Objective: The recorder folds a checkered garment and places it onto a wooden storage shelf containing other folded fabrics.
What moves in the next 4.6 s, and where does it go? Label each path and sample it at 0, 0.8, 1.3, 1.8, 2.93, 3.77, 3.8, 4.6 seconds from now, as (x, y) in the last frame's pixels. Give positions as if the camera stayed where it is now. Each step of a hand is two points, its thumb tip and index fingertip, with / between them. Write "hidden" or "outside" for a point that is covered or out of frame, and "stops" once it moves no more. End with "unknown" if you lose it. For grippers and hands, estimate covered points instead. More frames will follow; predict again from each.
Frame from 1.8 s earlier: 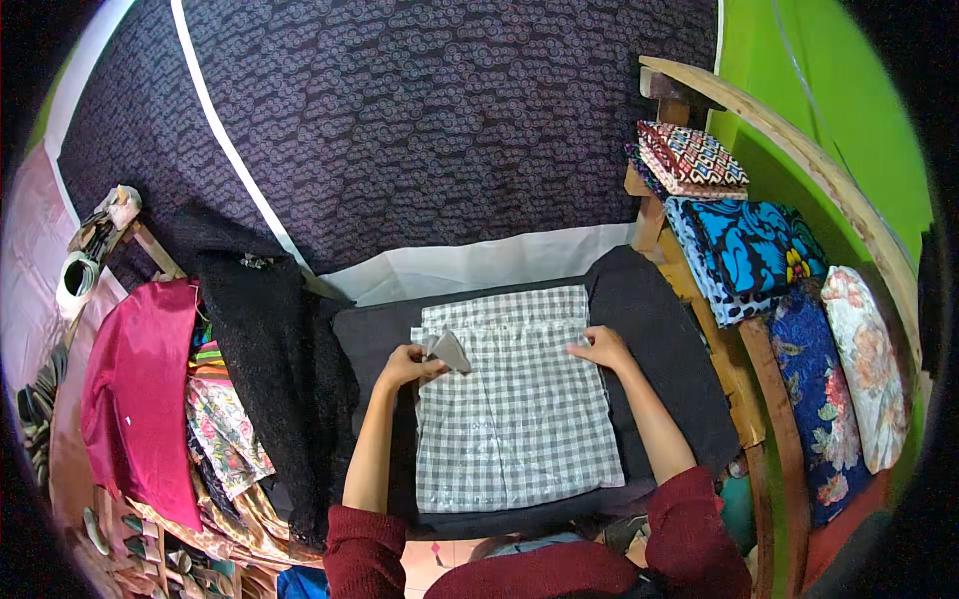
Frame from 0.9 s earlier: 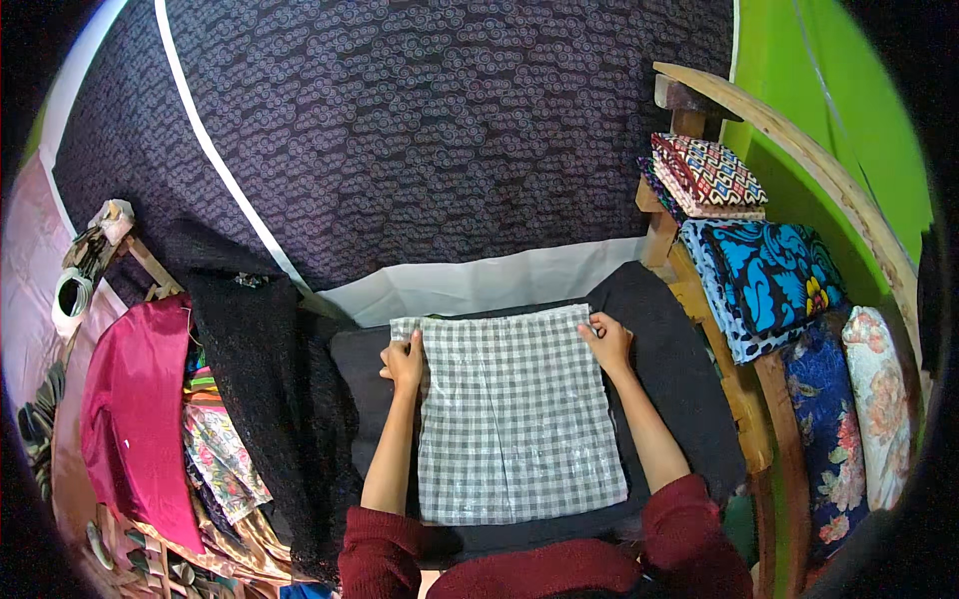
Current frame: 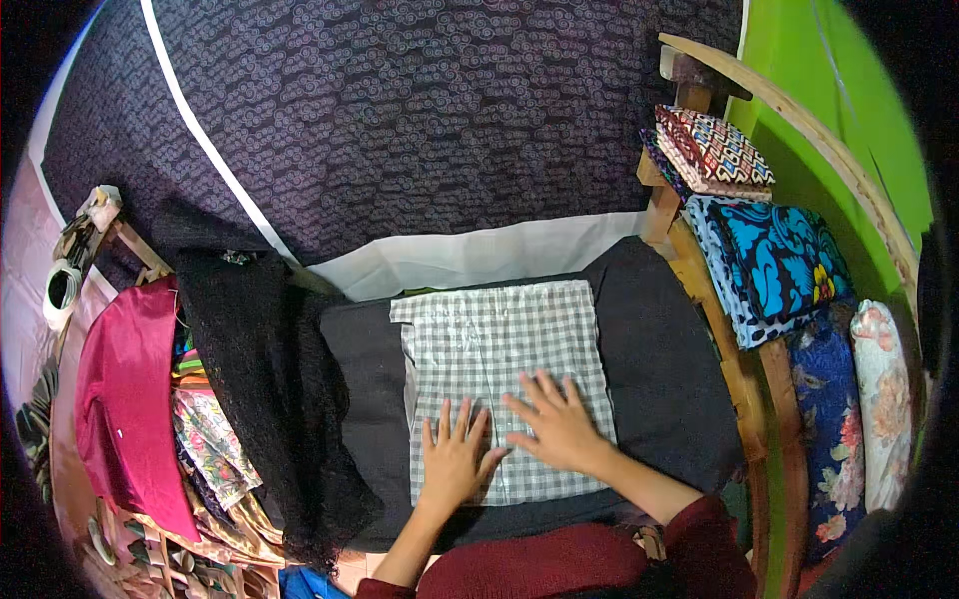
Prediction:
gray and white checkered garment: (506, 382) (506, 382) (506, 382) (507, 391) (485, 389) (484, 405) (487, 407) (501, 412)
left hand: (499, 448)/(478, 410) (458, 466)/(416, 430) (442, 396)/(414, 406) (436, 388)/(432, 404) (355, 370)/(351, 357) (330, 397)/(307, 362) (335, 401)/(304, 358) (411, 426)/(376, 407)
right hand: (514, 430)/(513, 392) (577, 431)/(587, 399) (582, 376)/(607, 379) (578, 382)/(596, 388) (612, 339)/(601, 326) (616, 403)/(611, 356) (611, 406)/(606, 354) (576, 388)/(583, 357)

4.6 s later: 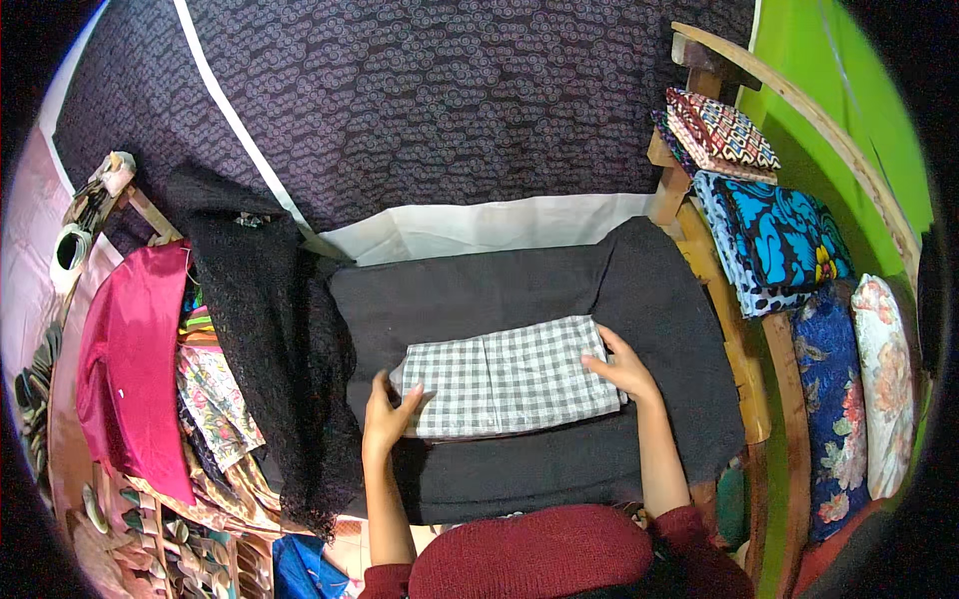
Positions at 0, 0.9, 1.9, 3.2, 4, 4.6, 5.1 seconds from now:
left hand: (417, 388)/(383, 370) (431, 426)/(396, 401) (432, 429)/(423, 427) (436, 461)/(442, 434) (487, 404)/(462, 369) (524, 364)/(506, 343) (522, 357)/(529, 346)
right hand: (583, 358)/(590, 329) (599, 394)/(612, 361) (610, 394)/(613, 371) (612, 441)/(587, 421) (602, 383)/(626, 352) (626, 403)/(633, 379) (601, 408)/(636, 362)

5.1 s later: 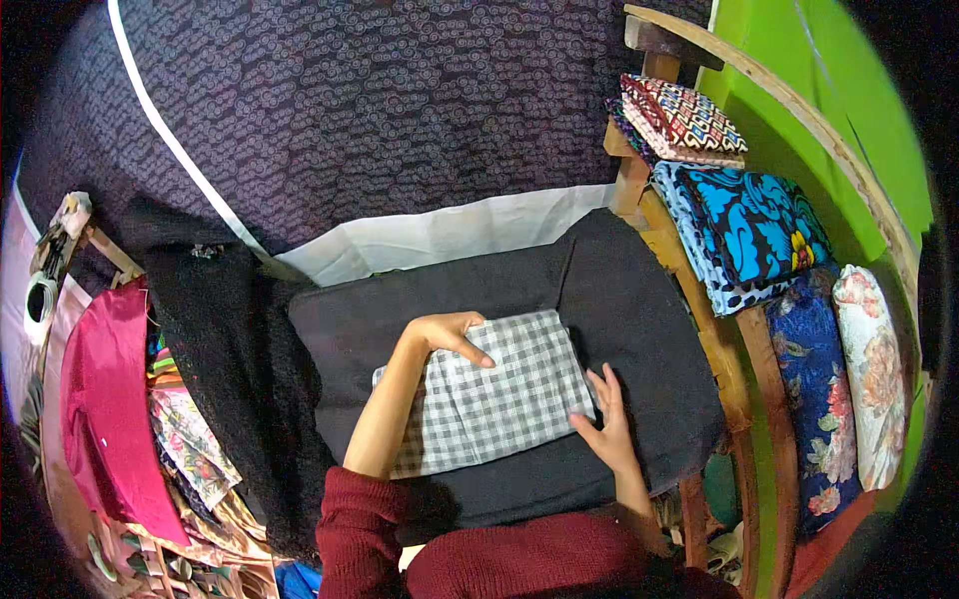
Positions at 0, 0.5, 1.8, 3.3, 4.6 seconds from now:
gray and white checkered garment: (487, 394) (483, 333) (487, 382) (484, 373) (492, 425)
left hand: (486, 370)/(493, 357) (444, 287)/(452, 275) (441, 461)/(476, 430) (420, 345)/(410, 361) (446, 469)/(430, 473)
right hand: (573, 414)/(605, 363) (528, 314)/(526, 287) (569, 437)/(517, 422) (529, 336)/(545, 326) (562, 449)/(570, 437)

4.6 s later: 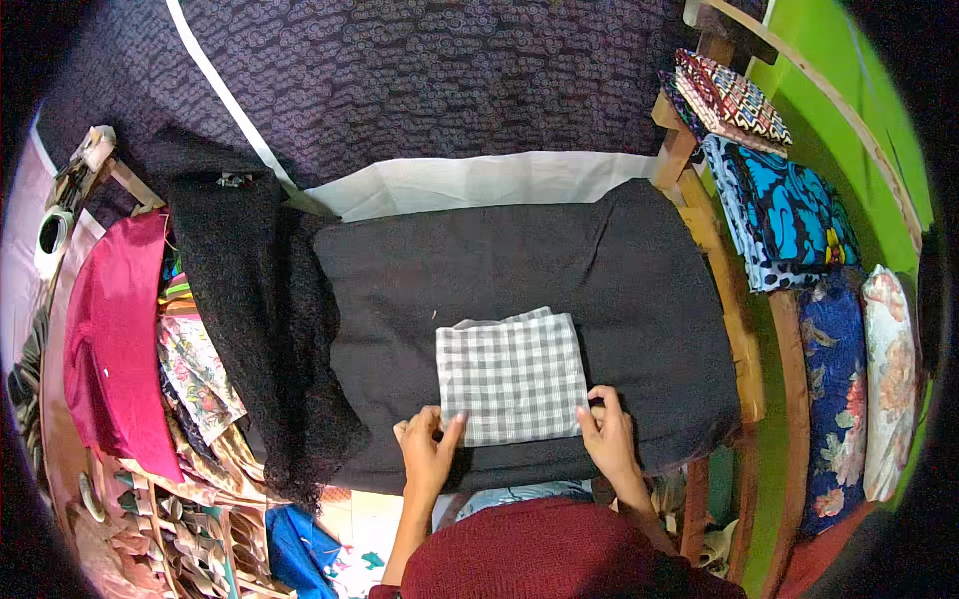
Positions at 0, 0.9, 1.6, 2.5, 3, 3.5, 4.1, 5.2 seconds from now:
left hand: (459, 419)/(442, 422) (473, 349)/(475, 342) (469, 339)/(458, 345) (484, 350)/(475, 354) (477, 337)/(473, 333) (476, 340)/(473, 343) (447, 346)/(430, 343) (451, 380)/(434, 388)
right hand: (579, 412)/(588, 401) (546, 348)/(539, 329) (545, 324)/(550, 323) (550, 341)/(556, 340) (541, 327)/(540, 320) (534, 357)/(542, 344) (534, 329)/(546, 330) (578, 353)/(589, 351)

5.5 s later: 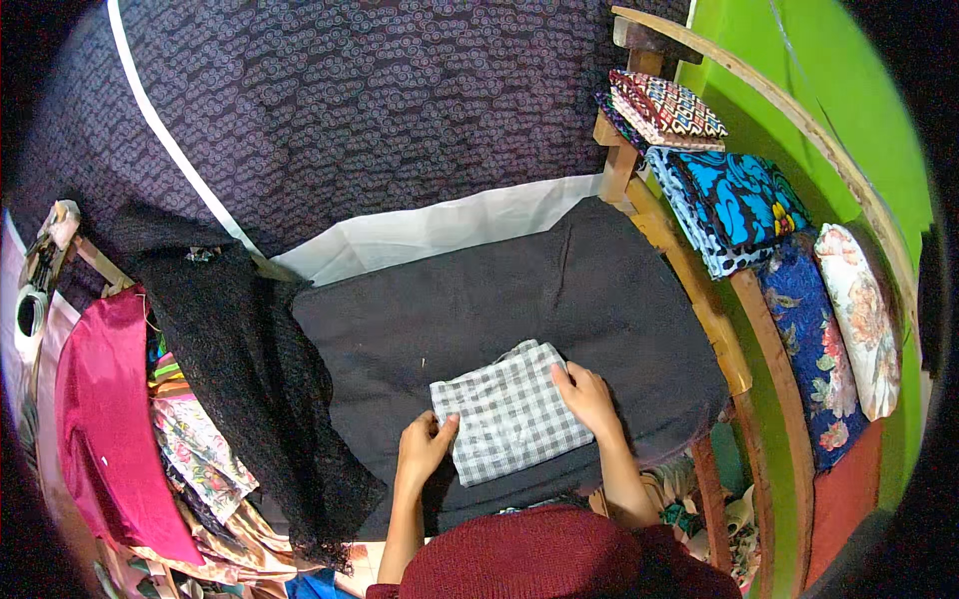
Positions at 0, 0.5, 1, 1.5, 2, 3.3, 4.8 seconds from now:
gray and white checkered garment: (511, 413) (511, 410) (511, 413) (520, 395) (631, 137) (664, 105) (647, 95)
left hand: (456, 416)/(445, 428) (453, 402)/(446, 403) (452, 395)/(456, 400) (455, 367)/(461, 359) (551, 89)/(560, 94) (619, 85)/(627, 80) (650, 110)/(637, 91)
right hand: (554, 368)/(562, 373) (555, 364)/(566, 349) (543, 366)/(547, 347) (573, 354)/(578, 323) (674, 102)/(666, 95) (661, 64)/(670, 53) (651, 97)/(646, 87)

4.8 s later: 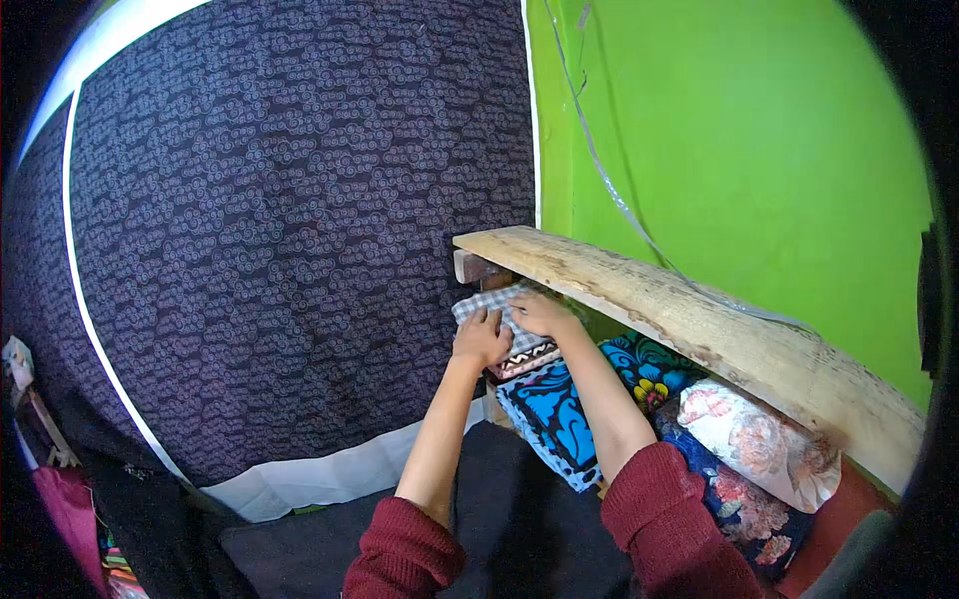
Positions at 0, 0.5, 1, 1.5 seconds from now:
left hand: (509, 329)/(496, 310) (489, 311)/(486, 280) (366, 492)/(321, 438) outside
right hand: (510, 312)/(507, 301) (507, 304)/(504, 299) (379, 488)/(336, 436) outside

